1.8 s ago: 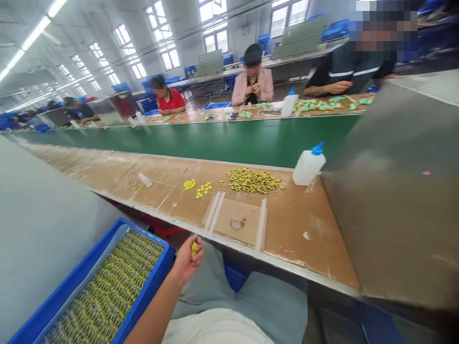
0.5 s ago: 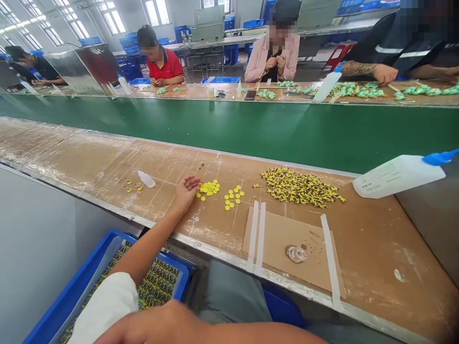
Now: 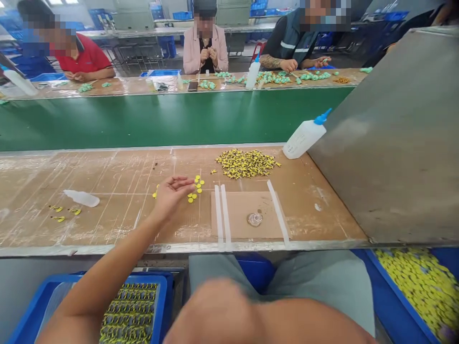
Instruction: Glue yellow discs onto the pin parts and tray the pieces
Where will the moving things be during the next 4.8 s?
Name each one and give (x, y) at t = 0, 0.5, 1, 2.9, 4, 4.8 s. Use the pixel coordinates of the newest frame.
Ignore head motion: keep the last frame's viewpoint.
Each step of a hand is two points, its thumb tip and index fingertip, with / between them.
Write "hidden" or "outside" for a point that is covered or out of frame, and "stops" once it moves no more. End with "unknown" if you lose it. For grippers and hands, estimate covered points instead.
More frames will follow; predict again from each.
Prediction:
yellow disc: hidden (237, 204) (232, 207) (207, 239) (227, 210) (227, 211)
yellow and black pin part: hidden hidden hidden (284, 197) (263, 213) (265, 214)
left hand: (195, 188)/(185, 180) (238, 205)/(228, 194) (232, 210)/(236, 203) (214, 239)/(196, 220) (229, 211)/(224, 206) (228, 212)/(224, 206)
right hand: (172, 341)/(171, 326) (240, 209)/(245, 201) (230, 205)/(233, 191) (286, 195)/(282, 195) (268, 217)/(267, 215) (270, 216)/(268, 214)

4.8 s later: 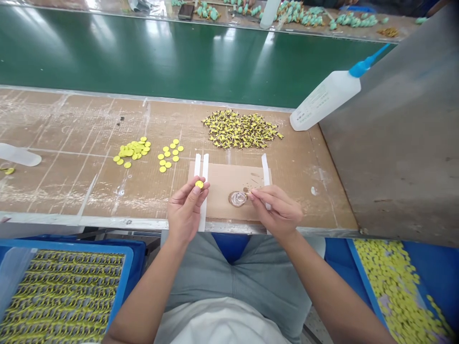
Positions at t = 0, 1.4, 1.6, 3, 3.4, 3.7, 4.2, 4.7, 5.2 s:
yellow disc: (199, 184) (228, 213) (227, 213) hidden hidden hidden outside outside outside
yellow and black pin part: (247, 193) (233, 212) (232, 212) hidden hidden hidden outside outside outside
left hand: (200, 186)/(197, 178) (226, 214)/(228, 203) (225, 215)/(226, 204) unknown
right hand: (254, 196)/(251, 193) (242, 212)/(245, 208) (241, 212)/(243, 211) unknown

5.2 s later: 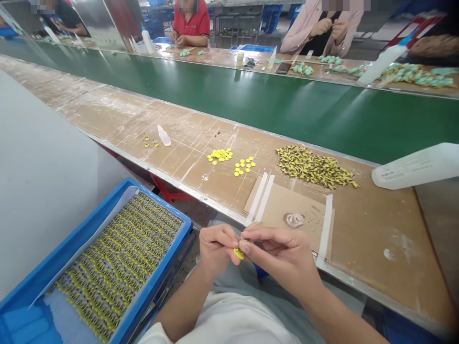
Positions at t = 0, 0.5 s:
yellow disc: (238, 253) (249, 260)
yellow and black pin part: (241, 248) (249, 254)
left hand: (240, 260)/(235, 249) (252, 268)/(241, 257)
right hand: (241, 245)/(244, 241) (249, 250)/(249, 243)

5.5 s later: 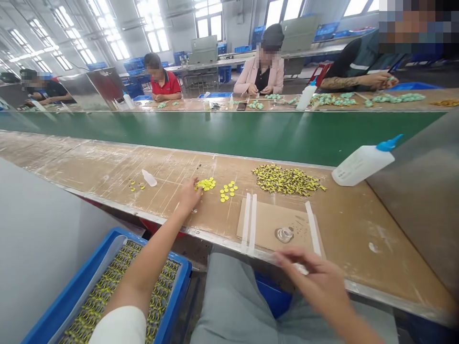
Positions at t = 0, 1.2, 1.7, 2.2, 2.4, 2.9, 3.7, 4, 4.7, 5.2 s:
yellow disc: hidden hidden hidden (278, 262) (268, 240) (264, 225) (262, 224) (262, 224) (264, 228) (264, 228)
yellow and black pin part: hidden hidden (307, 195) (322, 202) (317, 212) (298, 228) (300, 227) (298, 229) (306, 230) (296, 227)
right hand: (277, 263)/(277, 263) (305, 197)/(309, 195) (304, 198)/(308, 193) (322, 199)/(325, 202) (317, 213)/(318, 212) (303, 232)/(303, 228) (306, 231)/(308, 227) (304, 232)/(302, 229) (309, 227)/(310, 224) (302, 232)/(297, 227)

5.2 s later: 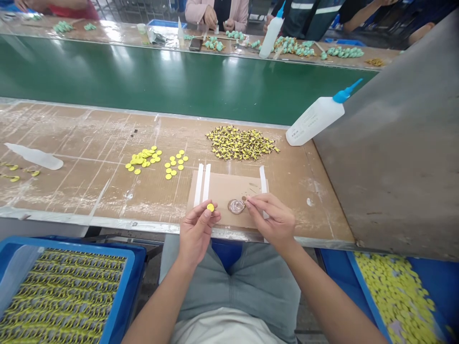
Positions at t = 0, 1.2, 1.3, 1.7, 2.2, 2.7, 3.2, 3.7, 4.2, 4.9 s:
yellow disc: (210, 207) (217, 214) (222, 217) (227, 225) (228, 224) (228, 226) (229, 227) (229, 227) (232, 228) (246, 279)
yellow and black pin part: (245, 200) (253, 208) (250, 215) (235, 224) (232, 226) (232, 225) (234, 227) (233, 227) (235, 227) (245, 272)
left hand: (211, 210)/(209, 201) (218, 217)/(215, 206) (222, 220)/(219, 209) (227, 227)/(225, 215) (227, 227)/(225, 216) (228, 228)/(225, 218) (231, 230)/(227, 221) (232, 230)/(228, 220) (233, 235)/(227, 222) (253, 297)/(231, 236)
right hand: (251, 204)/(246, 200) (257, 205)/(261, 202) (254, 211)/(258, 206) (242, 222)/(244, 218) (239, 223)/(243, 219) (239, 224)/(242, 221) (241, 226)/(244, 226) (239, 226)/(241, 226) (239, 226)/(242, 223) (247, 272)/(252, 260)

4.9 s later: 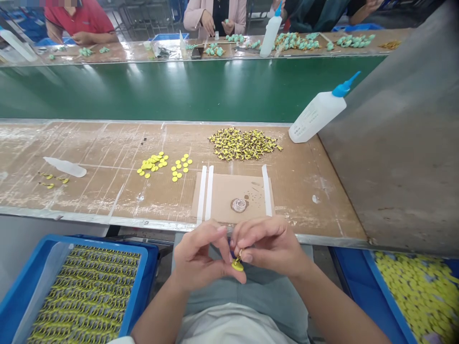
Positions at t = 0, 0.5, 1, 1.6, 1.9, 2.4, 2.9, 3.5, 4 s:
yellow disc: (237, 267) (243, 274) (240, 274) (234, 250) (230, 236) (231, 233) (232, 232) (233, 231) (231, 225)
yellow and black pin part: (237, 260) (241, 266) (239, 266) (235, 244) (235, 233) (235, 232) (236, 231) stops
left hand: (246, 284)/(222, 228) (252, 293)/(227, 233) (252, 295)/(222, 230) (245, 260)/(214, 217) (233, 241)/(202, 211) (232, 237)/(208, 213) (232, 236)/(211, 213) (234, 238)/(202, 211) (232, 231)/(190, 205)
right hand: (241, 261)/(243, 249) (240, 266)/(243, 252) (240, 268)/(240, 253) (238, 241)/(241, 235) (237, 234)/(244, 230) (238, 229)/(243, 227) (240, 231)/(246, 230) (242, 234)/(249, 231) (239, 234)/(249, 235)

